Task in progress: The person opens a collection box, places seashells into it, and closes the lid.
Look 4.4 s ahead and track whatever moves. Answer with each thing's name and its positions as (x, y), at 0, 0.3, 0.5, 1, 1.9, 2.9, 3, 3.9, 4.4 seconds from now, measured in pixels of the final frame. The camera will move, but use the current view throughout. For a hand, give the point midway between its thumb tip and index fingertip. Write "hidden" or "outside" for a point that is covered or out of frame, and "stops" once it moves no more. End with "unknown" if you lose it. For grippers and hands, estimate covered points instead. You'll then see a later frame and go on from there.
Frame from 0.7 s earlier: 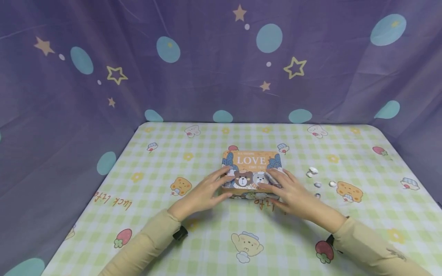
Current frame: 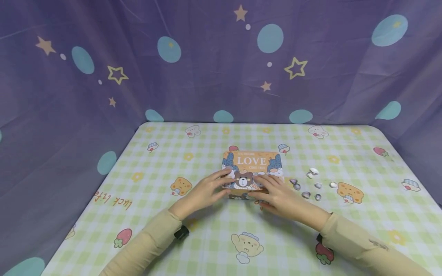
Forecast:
cartoon tin box with hinged lid: (253, 175) (253, 175) (253, 175) (253, 175) (253, 175) (251, 175) (251, 175) (252, 168) (252, 163)
right hand: (249, 200) (247, 199) (246, 199) (244, 195) (247, 197) (248, 168) (249, 164) (266, 136) (275, 124)

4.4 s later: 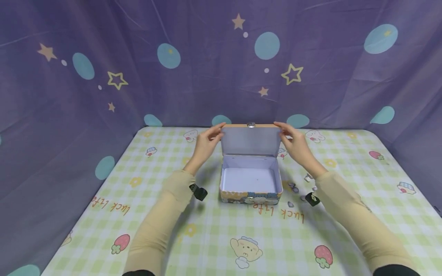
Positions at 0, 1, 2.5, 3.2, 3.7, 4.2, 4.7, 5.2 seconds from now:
left hand: (219, 129) (219, 129) (220, 138) (218, 146) (218, 155) (219, 165) (219, 168) unknown
right hand: (273, 128) (270, 128) (271, 138) (279, 140) (290, 148) (299, 160) (305, 168) (305, 173)

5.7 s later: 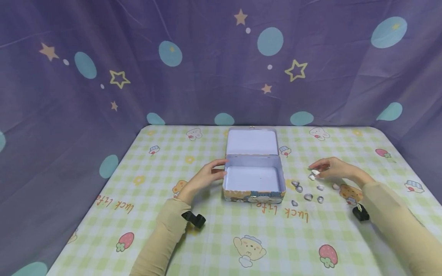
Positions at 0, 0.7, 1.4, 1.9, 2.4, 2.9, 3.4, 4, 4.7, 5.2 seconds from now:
larger white seashell: (316, 172) (316, 171) (312, 165) (303, 159) (291, 155) (277, 156) (266, 159) (257, 162) (253, 165) (254, 171)
right hand: (308, 172) (307, 173) (304, 166) (294, 160) (282, 157) (269, 158) (259, 161) (252, 164) stops

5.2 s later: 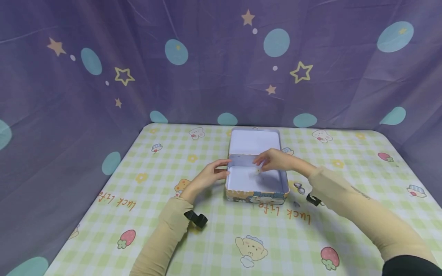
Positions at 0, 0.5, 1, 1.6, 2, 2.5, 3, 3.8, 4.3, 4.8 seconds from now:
small gray-white seashell: (314, 179) (314, 179) (314, 179) (314, 179) (314, 179) (314, 179) (314, 179) (313, 179) (311, 176) (306, 172)
right hand: (253, 166) (271, 163) (292, 163) (304, 170) (307, 174) (307, 177) (306, 179) (306, 180) (305, 176) (300, 172)

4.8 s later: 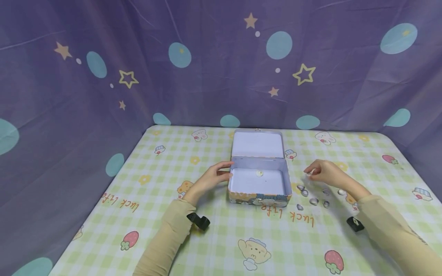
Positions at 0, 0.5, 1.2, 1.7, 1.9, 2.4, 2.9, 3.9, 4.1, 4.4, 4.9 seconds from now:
small gray-white seashell: (309, 174) (305, 169) (294, 164) (286, 164) (283, 164) (278, 165) (276, 167) (277, 177) stops
right hand: (303, 174) (298, 169) (286, 164) (279, 165) (276, 165) (272, 166) (269, 167) (284, 166) (287, 166) (292, 170) (293, 178)

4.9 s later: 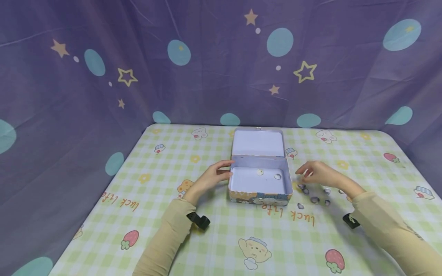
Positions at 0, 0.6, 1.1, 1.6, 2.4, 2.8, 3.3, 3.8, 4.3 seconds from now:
small purple-gray seashell: (301, 186) (301, 185) (301, 184) (301, 184) (298, 178) (299, 170) (293, 167) (286, 173) (281, 177)
right hand: (294, 177) (294, 184) (294, 186) (293, 187) (293, 179) (292, 171) (287, 168) (279, 174) (275, 179)

